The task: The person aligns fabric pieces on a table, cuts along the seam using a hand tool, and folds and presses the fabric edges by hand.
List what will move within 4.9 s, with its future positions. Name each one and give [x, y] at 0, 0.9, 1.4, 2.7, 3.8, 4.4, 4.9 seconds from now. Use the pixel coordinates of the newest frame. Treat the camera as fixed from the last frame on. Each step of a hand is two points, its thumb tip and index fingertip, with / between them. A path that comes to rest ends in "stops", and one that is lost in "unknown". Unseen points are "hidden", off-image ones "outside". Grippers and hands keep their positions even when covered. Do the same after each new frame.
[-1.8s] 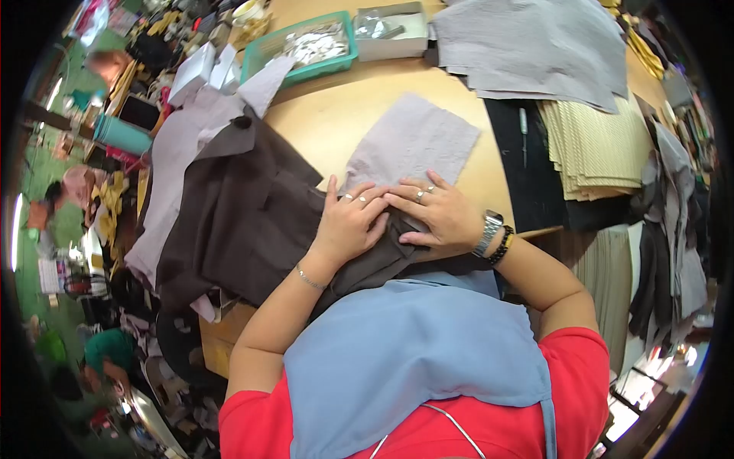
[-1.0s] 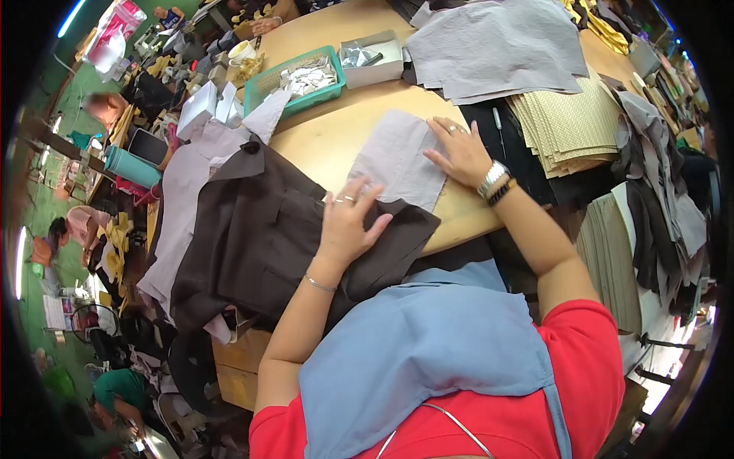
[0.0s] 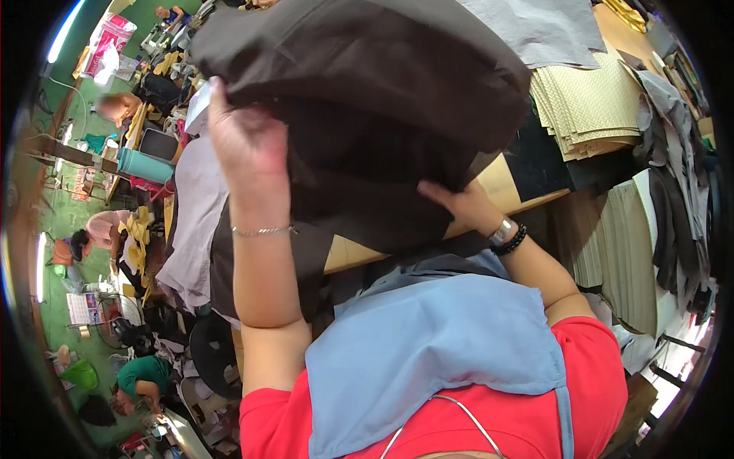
dark brown and lilac sewn fabric piece: [367, 109] [339, 156] [335, 156] [368, 166] [335, 223] [387, 202] [386, 201]
left hand: [209, 77]/[230, 60] [350, 224]/[358, 185] [327, 161]/[347, 151] [365, 214]/[410, 184] [249, 153]/[252, 126] [360, 172]/[361, 149] [390, 116]/[412, 126]
right hand: [420, 195]/[428, 154] [400, 213]/[412, 197] [413, 161]/[404, 144] [413, 193]/[424, 189] [354, 237]/[329, 196] [428, 128]/[426, 122] [435, 103]/[420, 97]

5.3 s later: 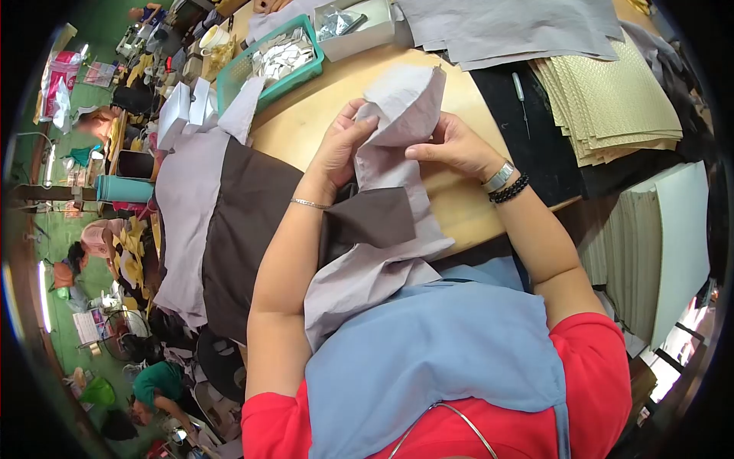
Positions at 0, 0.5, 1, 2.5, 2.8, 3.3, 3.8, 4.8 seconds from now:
dark brown and lilac sewn fabric piece: [378, 218] [388, 198] [385, 210] [390, 212] [402, 214] [409, 213] [401, 217] [412, 220]
left hand: [373, 118]/[373, 102] [376, 106]/[359, 83] [354, 211]/[353, 213] [380, 199]/[365, 202] [401, 197]/[381, 166] [402, 199]/[382, 164] [403, 199]/[384, 166] [414, 201]/[388, 146]
right hand: [408, 155]/[395, 122] [436, 114]/[436, 89] [436, 114]/[435, 107] [448, 90]/[447, 72] [463, 92]/[460, 90] [445, 95]/[449, 83] [383, 126]/[387, 122] [463, 155]/[460, 135]

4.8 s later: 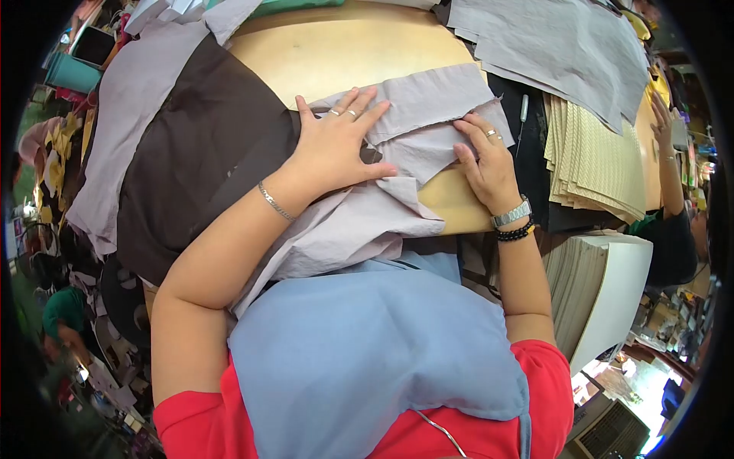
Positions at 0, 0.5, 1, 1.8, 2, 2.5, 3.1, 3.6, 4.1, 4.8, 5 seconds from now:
gray-handled pointed seam tool: [523, 115] [527, 117] [485, 137] [471, 139] [472, 137] [473, 137] [475, 137] [463, 132] [480, 135] [467, 135] [460, 136]
right hand: [457, 145]/[461, 126] [529, 136]/[537, 123] [463, 135]/[470, 122] [448, 138]/[454, 129] [451, 135]/[458, 128] [452, 135]/[460, 128] [452, 134]/[459, 127] [445, 131]/[452, 124] [474, 140]/[474, 129] [444, 136]/[456, 127] [438, 137]/[450, 127]

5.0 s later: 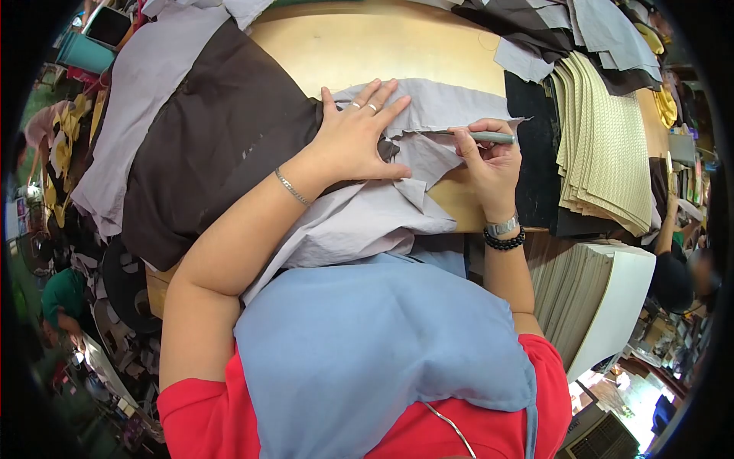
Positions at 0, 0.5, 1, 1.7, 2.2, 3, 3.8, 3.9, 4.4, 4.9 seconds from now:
gray-handled pointed seam tool: [478, 135] [476, 134] [473, 131] [501, 92] [490, 125] [492, 128] [487, 128] [484, 127] [474, 127] [481, 126]
right hand: [457, 135]/[469, 126] [455, 131]/[466, 124] [455, 130]/[467, 123] [493, 87]/[494, 87] [468, 124]/[479, 115] [473, 124]/[482, 118] [468, 126]/[477, 119] [467, 124]/[474, 118] [466, 125]/[467, 121] [467, 123]/[472, 119]

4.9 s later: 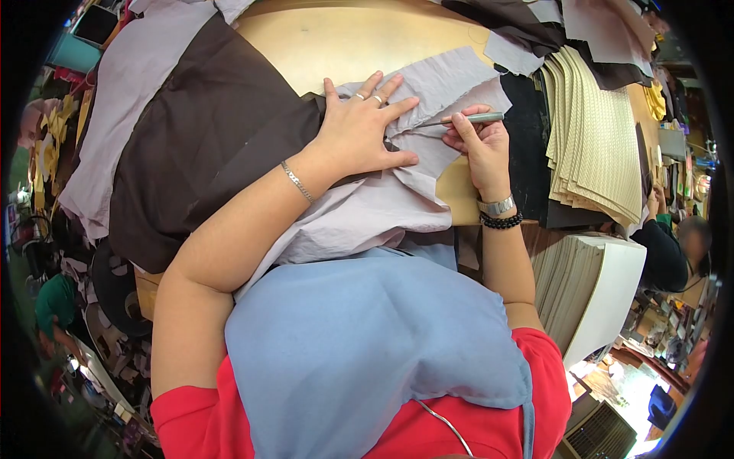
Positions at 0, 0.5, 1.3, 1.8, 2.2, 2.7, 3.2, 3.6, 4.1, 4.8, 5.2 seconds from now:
gray-handled pointed seam tool: [470, 118] [459, 122] [455, 123] [461, 120] [454, 122] [481, 117] [480, 128] [479, 133] [473, 140] [514, 114] [507, 116]
right hand: [456, 115]/[461, 111] [444, 121]/[449, 115] [442, 123]/[447, 116] [447, 118]/[451, 113] [439, 122]/[444, 116] [475, 113]/[475, 108] [460, 126]/[470, 118] [458, 129]/[467, 123] [454, 134]/[463, 128] [496, 106]/[505, 105] [490, 108]/[498, 108]

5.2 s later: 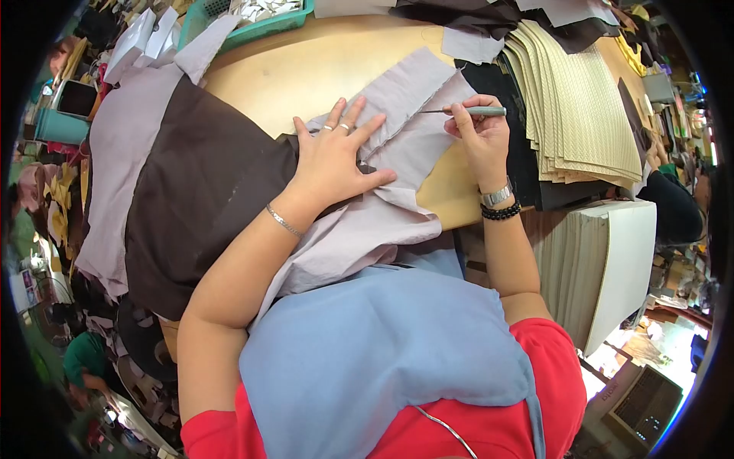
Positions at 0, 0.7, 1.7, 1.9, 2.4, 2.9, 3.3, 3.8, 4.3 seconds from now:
dark brown and lilac sewn fabric piece: [370, 199] [371, 195] hidden hidden [370, 196] [354, 180] stops
gray-handled pointed seam tool: [471, 110] [477, 108] [476, 94] [483, 83] [508, 66] [499, 80] [493, 92] stops
right hand: [453, 107]/[462, 104] [459, 104]/[466, 100] [463, 92]/[469, 86] [466, 82]/[474, 77] [492, 63]/[500, 59] [460, 87]/[467, 73] [414, 92]/[416, 77] [415, 91]/[404, 69] [414, 91]/[407, 73]

